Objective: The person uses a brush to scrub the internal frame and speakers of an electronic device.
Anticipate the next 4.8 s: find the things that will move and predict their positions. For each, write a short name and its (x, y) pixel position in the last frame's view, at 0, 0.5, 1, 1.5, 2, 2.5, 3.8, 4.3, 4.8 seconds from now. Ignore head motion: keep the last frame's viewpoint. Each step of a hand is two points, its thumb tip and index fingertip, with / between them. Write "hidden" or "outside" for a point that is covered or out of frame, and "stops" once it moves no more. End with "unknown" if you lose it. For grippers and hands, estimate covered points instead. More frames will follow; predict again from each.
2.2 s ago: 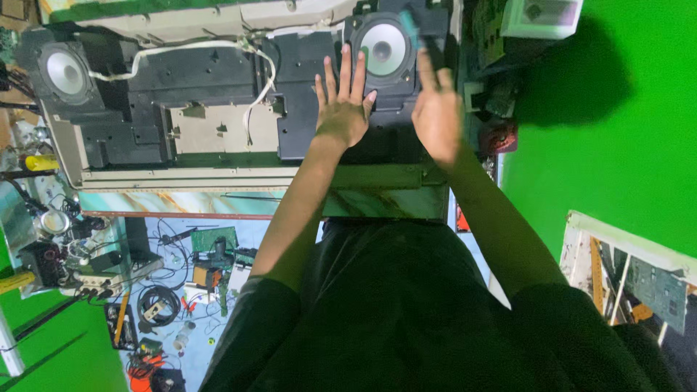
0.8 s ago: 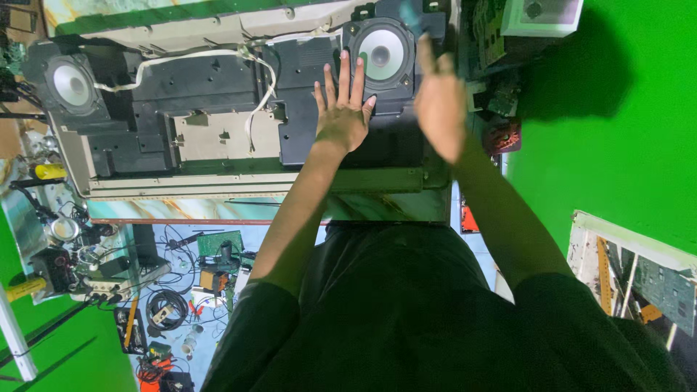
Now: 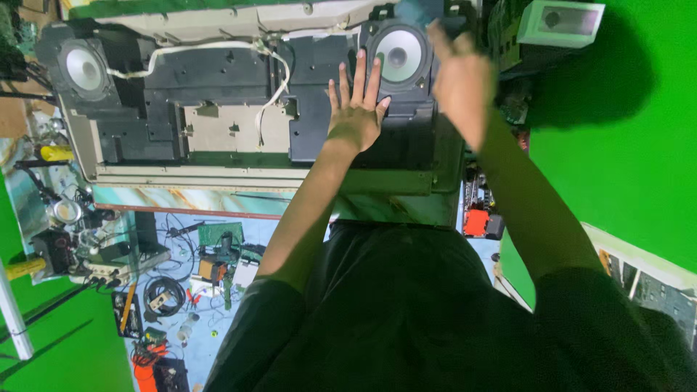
teal toothbrush: (419, 20) (386, 40) (373, 46) (372, 87) (394, 108) (405, 134) (426, 112) stops
left hand: (387, 99)/(377, 58) (388, 99)/(377, 58) (388, 101)/(375, 61) (351, 117)/(331, 81) (346, 140)/(344, 86) (356, 139)/(356, 85) (352, 136)/(359, 85) (356, 138)/(357, 89) (378, 133)/(362, 85)
right hand: (446, 63)/(438, 25) (419, 71)/(397, 37) (412, 74)/(387, 42) (415, 99)/(385, 78) (425, 132)/(403, 103) (436, 159)/(419, 131) (421, 155)/(427, 131) (421, 146)/(434, 117) (424, 150)/(434, 119)

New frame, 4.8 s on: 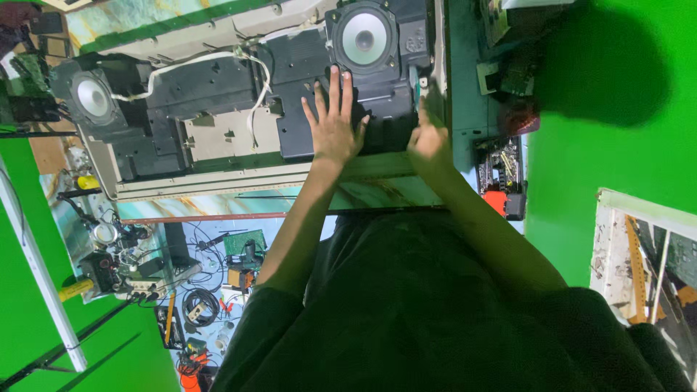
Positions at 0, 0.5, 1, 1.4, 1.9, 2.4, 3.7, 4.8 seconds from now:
teal toothbrush: (418, 94) (435, 82) (438, 59) (444, 64) (430, 60) (429, 46) (427, 19) (416, 61)
left hand: (368, 119)/(343, 72) (364, 123)/(343, 73) (362, 131)/(344, 74) stops
right hand: (419, 130)/(425, 97) (470, 95)/(457, 80) (482, 61)/(464, 53) (479, 65)/(462, 53) (457, 56)/(450, 49) (458, 42)/(451, 34) (467, 60)/(453, 33) (429, 115)/(431, 75)

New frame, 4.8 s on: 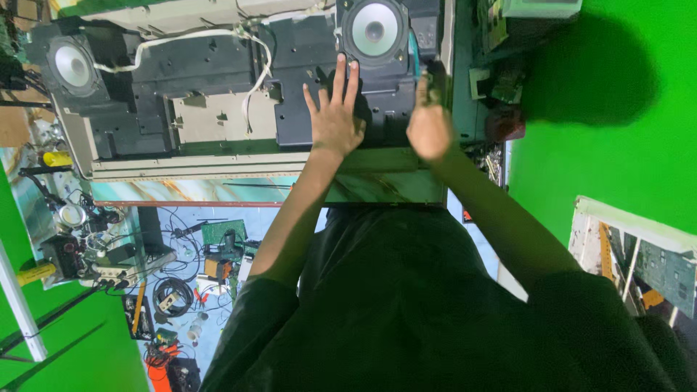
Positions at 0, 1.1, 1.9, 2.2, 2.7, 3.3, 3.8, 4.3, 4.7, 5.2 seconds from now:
teal toothbrush: (416, 59) (432, 79) (427, 83) (419, 93) (430, 83) (435, 97) (405, 119) (410, 103) (390, 117) (388, 96)
left hand: (360, 127)/(350, 62) (351, 127)/(350, 62) (351, 127)/(349, 60) (352, 128)/(349, 62) (349, 125)/(350, 58) (347, 128)/(350, 60) (341, 129)/(350, 63) (346, 119)/(351, 62) (342, 114)/(352, 58) (337, 100)/(353, 57)
right hand: (426, 114)/(430, 74) (467, 94)/(460, 80) (459, 105)/(451, 86) (451, 116)/(448, 89) (453, 99)/(451, 84) (444, 121)/(450, 129) (439, 129)/(425, 115) (440, 121)/(421, 109) (429, 120)/(412, 107) (418, 105)/(410, 97)

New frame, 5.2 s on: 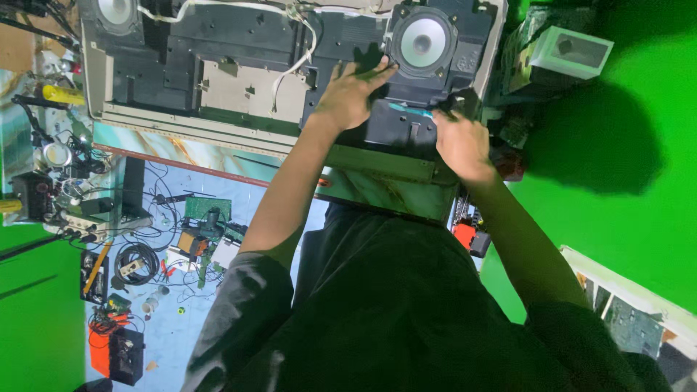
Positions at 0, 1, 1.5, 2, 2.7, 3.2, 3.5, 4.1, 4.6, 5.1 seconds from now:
teal toothbrush: (416, 111) (401, 108) (405, 129) (412, 129) (446, 122) (449, 121) (451, 122) (453, 106) (441, 102) (450, 99)
left hand: (369, 102)/(395, 66) (365, 107)/(400, 74) (367, 101)/(400, 78) (367, 104)/(399, 76) (371, 110)/(388, 71) (373, 115)/(387, 70) stops
right hand: (442, 127)/(436, 117) (412, 118)/(414, 116) (429, 156)/(419, 138) (439, 148)/(421, 133) (458, 146)/(452, 133) (480, 152)/(470, 129) (476, 153)/(465, 126) (477, 111)/(475, 107) (468, 104)/(462, 97) (481, 116)/(472, 98)

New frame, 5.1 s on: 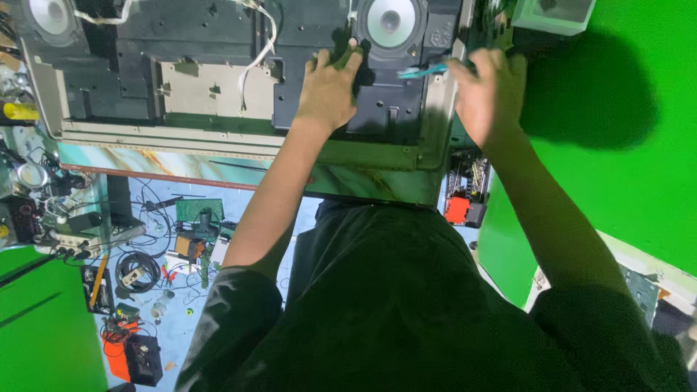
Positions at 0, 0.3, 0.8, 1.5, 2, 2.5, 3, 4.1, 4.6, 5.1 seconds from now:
teal toothbrush: (428, 71) (437, 72) (462, 77) (463, 57) (460, 64) (452, 66) (459, 64) (430, 100) (430, 108) (435, 100)
right hand: (463, 86)/(452, 67) (457, 93)/(459, 80) (487, 105)/(481, 87) (487, 65)/(490, 65) (488, 71)/(484, 61) (471, 77)/(472, 81) (479, 90)/(474, 79) (432, 138)/(438, 105) (444, 152)/(445, 123) (468, 132)/(450, 109)

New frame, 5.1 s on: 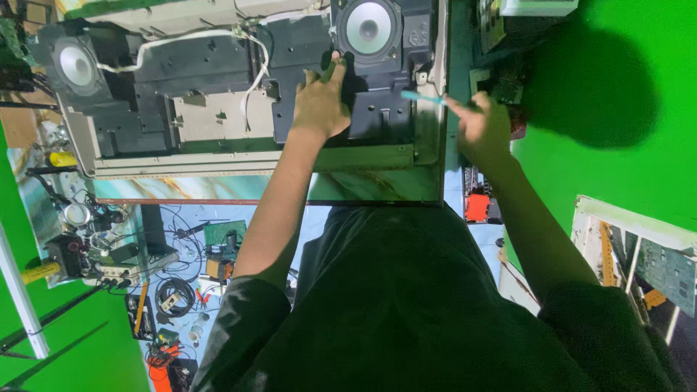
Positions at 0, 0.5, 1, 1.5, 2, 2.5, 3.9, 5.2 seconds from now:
teal toothbrush: (427, 98) (417, 126) (414, 120) (423, 97) (430, 125) (425, 92) (422, 95) (385, 135)
left hand: (338, 107)/(341, 59) (337, 109)/(342, 60) (363, 114)/(342, 69) (355, 127)/(345, 92) (354, 125)/(342, 90) (354, 128)/(341, 92) (345, 130)/(330, 93) (318, 143)/(302, 108)
right hand: (465, 124)/(444, 105) (458, 122)/(437, 116) (457, 120)/(430, 112) (467, 119)/(443, 104) (460, 127)/(435, 120) (457, 115)/(438, 100) (450, 123)/(436, 105) (431, 129)/(407, 119)

